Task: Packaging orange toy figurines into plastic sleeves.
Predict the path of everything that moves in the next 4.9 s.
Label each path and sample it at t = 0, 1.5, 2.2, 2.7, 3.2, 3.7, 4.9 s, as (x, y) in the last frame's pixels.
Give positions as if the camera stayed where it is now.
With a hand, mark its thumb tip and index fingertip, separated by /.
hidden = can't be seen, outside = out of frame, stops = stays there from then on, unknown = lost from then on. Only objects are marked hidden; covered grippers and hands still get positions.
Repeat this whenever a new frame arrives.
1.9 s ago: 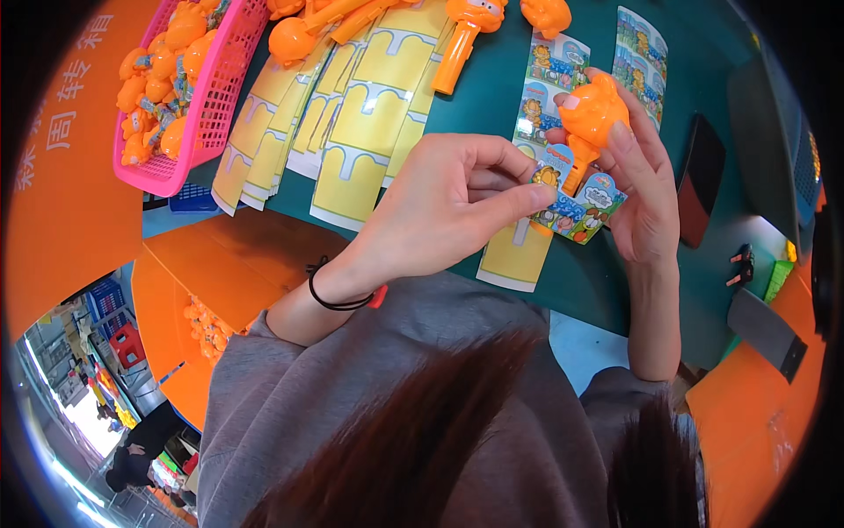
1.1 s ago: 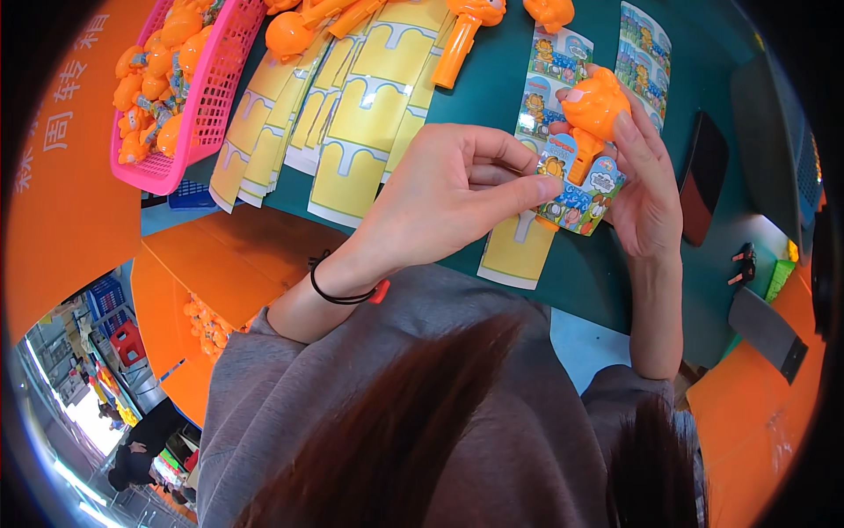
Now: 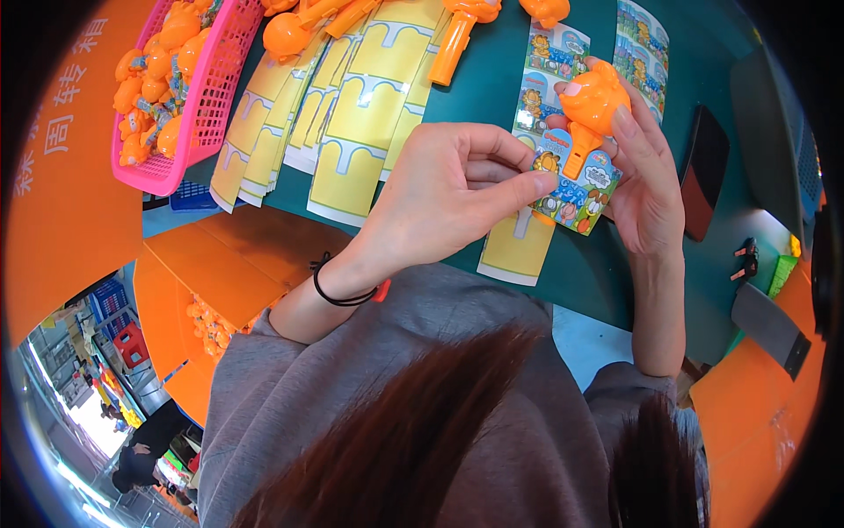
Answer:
orange cat figurine with handle: (589, 119) (566, 126) (552, 156) (546, 147) (553, 173) (535, 172) hidden
colorful cartoon sticker sleeve: (575, 193) (530, 107) (516, 126) (497, 106) (499, 154) (458, 164) hidden
colorful cartoon sticker sleeve: (539, 104) (539, 104) (539, 104) (539, 104) (539, 104) (539, 104) (537, 128)
colorful cartoon sticker sleeve: (557, 53) (557, 53) (557, 53) (557, 53) (557, 53) (557, 53) (543, 81)
yellow sticker backing strip: (521, 235) (521, 235) (521, 235) (521, 235) (521, 235) (521, 235) (525, 206)
left hand: (541, 186)/(537, 173) (496, 131)/(488, 111) (473, 76)/(407, 42) (505, 139)/(472, 76) (504, 189)/(524, 148) (495, 171)/(506, 157) (520, 180)/(532, 167)
right hand: (624, 111)/(589, 69) (569, 159)/(575, 101) (580, 181)/(551, 136) (546, 207)/(567, 117) (605, 173)/(547, 138) (540, 199)/(531, 137) (546, 172)/(547, 148)

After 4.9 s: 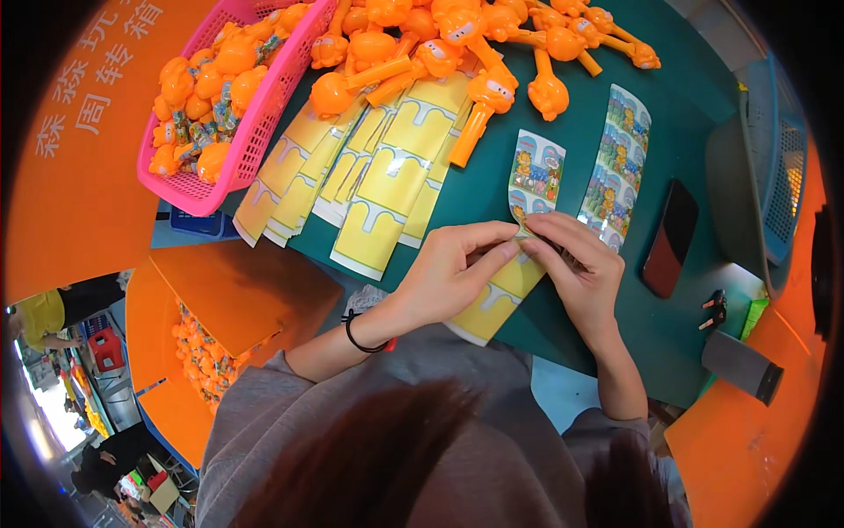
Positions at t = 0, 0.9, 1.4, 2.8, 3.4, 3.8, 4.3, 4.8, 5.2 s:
orange cat figurine with handle: (547, 88) (547, 88) (547, 88) (580, 202) (585, 208) (581, 205) stops
colorful cartoon sticker sleeve: (530, 206) (523, 214) (524, 216) (514, 154) (559, 272) stops
yellow sticker backing strip: (514, 271) (510, 273) (499, 268) stops
left hand: (513, 249)/(522, 238) (508, 252)/(514, 236) (506, 264)/(519, 172) (513, 238)/(495, 181) (524, 281)/(520, 267) (525, 274)/(522, 262) (525, 272)/(521, 262) unknown
right hand: (534, 243)/(536, 224) (534, 239)/(530, 230) (538, 230)/(538, 223) (622, 213)/(582, 159) (618, 203)/(575, 168) (614, 196)/(578, 169) unknown

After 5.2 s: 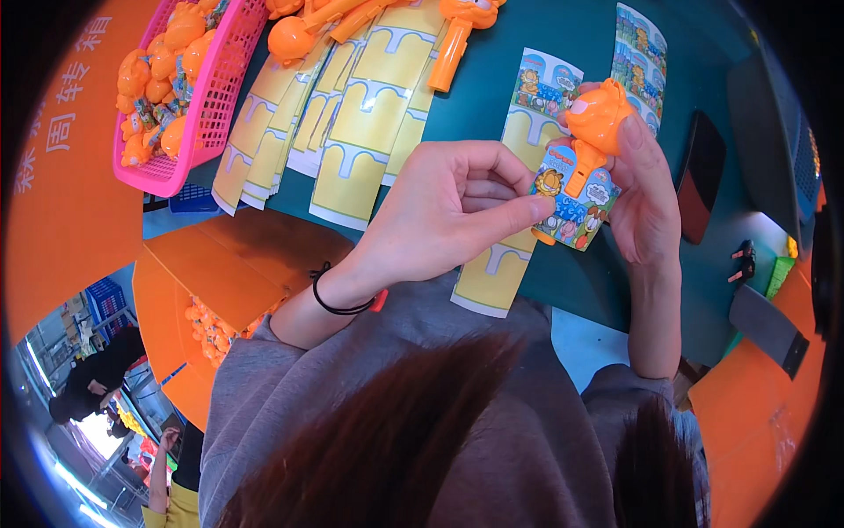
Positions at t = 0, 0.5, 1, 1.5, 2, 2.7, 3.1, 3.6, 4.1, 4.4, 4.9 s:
orange cat figurine with handle: (595, 132) (592, 133) (566, 145) (575, 151) (581, 133) (551, 175) (543, 168) (549, 159) (565, 169) (418, 68) hidden
colorful cartoon sticker sleeve: (572, 206) (570, 210) (534, 198) (516, 130) (548, 116) (511, 131) (506, 120) (507, 155) (518, 164) (366, 92) hidden
colorful cartoon sticker sleeve: (547, 82) (547, 82) (547, 82) (547, 82) (547, 82) (547, 82) (547, 82) (547, 82) (547, 82) (547, 82) (581, 107)
yellow sticker backing strip: (508, 244) (508, 244) (508, 244) (508, 244) (508, 244) (508, 244) (508, 244) (508, 244) (508, 244) (508, 244) (540, 198)
left hand: (536, 213)/(531, 201) (536, 224)/(526, 204) (538, 216)/(508, 119) (535, 179)/(478, 61) (508, 149)/(487, 137) (517, 145)/(495, 85) (518, 143)/(504, 98) (491, 181)/(506, 117) (508, 169)/(520, 151) (343, 120)/(364, 90) (492, 163)/(481, 135)
right hand: (634, 118)/(585, 92) (632, 122)/(582, 92) (598, 133)/(567, 97) (572, 189)/(596, 117) (590, 178)/(617, 116) (595, 156)/(541, 155) (595, 137)/(530, 165) (600, 145)/(552, 137) (570, 176)/(557, 142) (563, 140)/(568, 90) (586, 112)/(601, 77)

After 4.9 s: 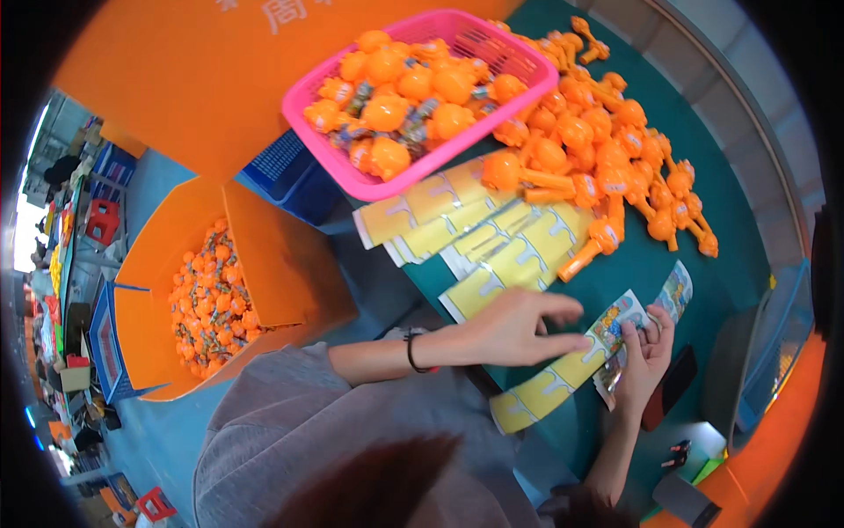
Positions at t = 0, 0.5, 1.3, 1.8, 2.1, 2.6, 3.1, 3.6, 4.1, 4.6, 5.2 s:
orange cat figurine with handle: (597, 242) (597, 242) (597, 242) (597, 242) (597, 242) (595, 235) (628, 322) (640, 335) (630, 336) stops
colorful cartoon sticker sleeve: (621, 321) (597, 323) (638, 329) (609, 340) (596, 348) (554, 196) (597, 252) (605, 380) (605, 373) stops
yellow sticker backing strip: (574, 366) (567, 363) (567, 340) stops
left hand: (569, 335)/(567, 315) (580, 346)/(587, 338) (566, 328)/(581, 301) (588, 315)/(590, 310) (582, 342)/(587, 351) (540, 267)/(534, 218) (585, 344)/(583, 275) (589, 366)/(591, 351) (588, 366)/(588, 355) (593, 365)/(586, 355) (585, 367)/(584, 353)
right hand: (622, 325)/(641, 306) (597, 346)/(604, 334) (663, 329)/(657, 324) (633, 342)/(640, 339) (609, 366)/(612, 367) (588, 227)/(627, 217) (641, 342)/(664, 293) (663, 345)/(657, 306) (649, 345)/(644, 304) stops

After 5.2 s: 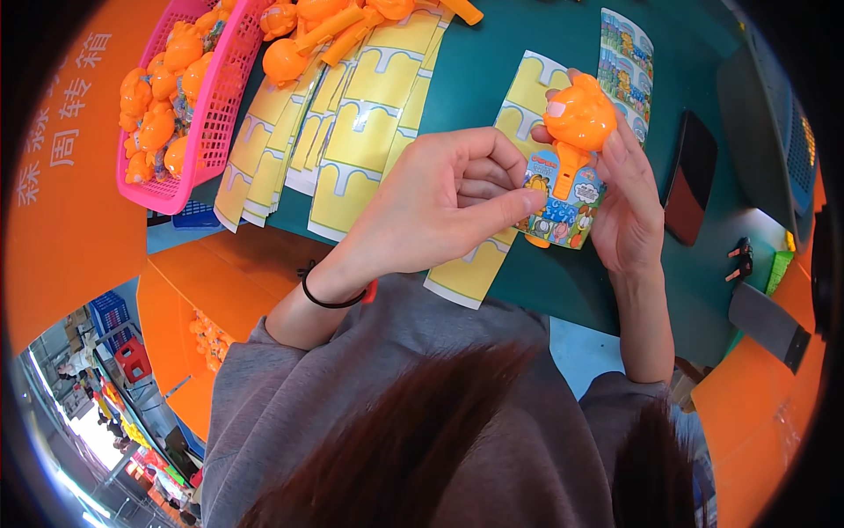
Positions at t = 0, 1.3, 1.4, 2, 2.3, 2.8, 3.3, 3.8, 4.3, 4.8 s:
orange cat figurine with handle: (576, 129) (560, 141) (559, 142) (527, 161) (550, 162) (546, 168) (550, 171) (185, 39) hidden hidden
colorful cartoon sticker sleeve: (562, 207) (524, 131) (525, 132) (490, 142) (520, 148) (502, 169) (514, 167) (163, 84) hidden hidden
yellow sticker backing strip: (509, 178) (509, 178) (509, 178) (509, 178) (509, 178) (509, 178) (509, 178) (509, 178) (486, 173) (408, 61)
left hand: (531, 209)/(520, 188) (509, 157)/(420, 58) (509, 158)/(421, 60) (480, 163)/(467, 130) (486, 159)/(504, 124) (476, 210)/(501, 140) (486, 178)/(499, 154) (166, 111)/(169, 84) (443, 196)/(424, 135) (395, 84)/(364, 76)
right hand: (612, 130)/(575, 81) (602, 163)/(598, 112) (604, 162)/(597, 113) (563, 184)/(557, 123) (580, 185)/(561, 123) (599, 137)/(552, 142) (588, 149)/(544, 146) (567, 104)/(586, 52) (508, 105)/(515, 83) (451, 30)/(445, 12)

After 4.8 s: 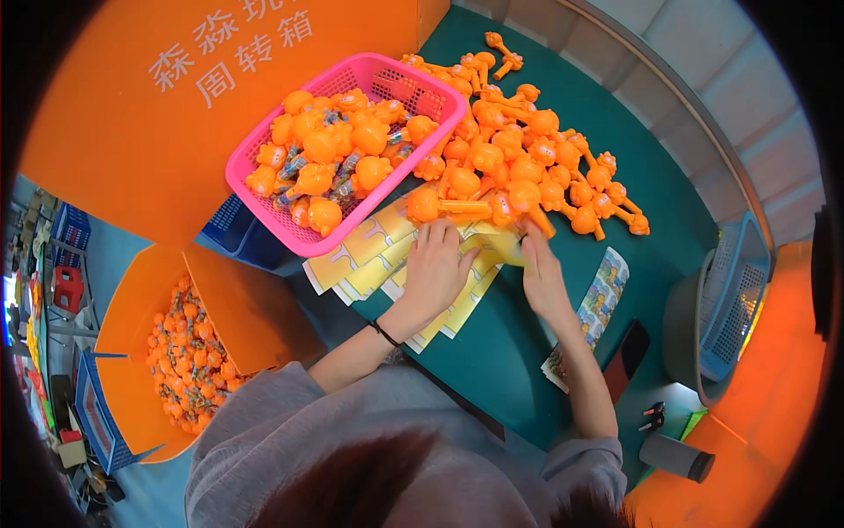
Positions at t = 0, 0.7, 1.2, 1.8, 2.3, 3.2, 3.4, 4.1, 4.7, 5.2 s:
orange cat figurine with handle: (437, 206) (437, 206) (437, 206) (437, 206) (437, 206) (437, 206) (437, 206) (381, 257) (420, 264) (419, 265)
orange cat figurine with handle: (529, 203) (520, 208) (515, 210) (560, 249) stops
stack of yellow backing sheets: (402, 271) (431, 266) (448, 263) (440, 272) (434, 276) (499, 322) (517, 322) (509, 299) (482, 298) (360, 285)
left hand: (474, 258)/(457, 241) (445, 269)/(408, 213) (422, 272)/(386, 238) (407, 266)/(411, 262) (399, 286)/(399, 281) (487, 327)/(490, 306) (486, 319)/(489, 298) (462, 302)/(473, 263) (423, 299)/(435, 277) (329, 314)/(339, 313)
right hand: (523, 243)/(521, 223) (517, 175)/(531, 163) (512, 230)/(529, 193) (505, 233)/(528, 183) (496, 225)/(512, 191) (546, 302)/(545, 285) (551, 297)/(552, 287) (550, 317)/(558, 295) (538, 312)/(552, 296) (449, 277)/(446, 241)

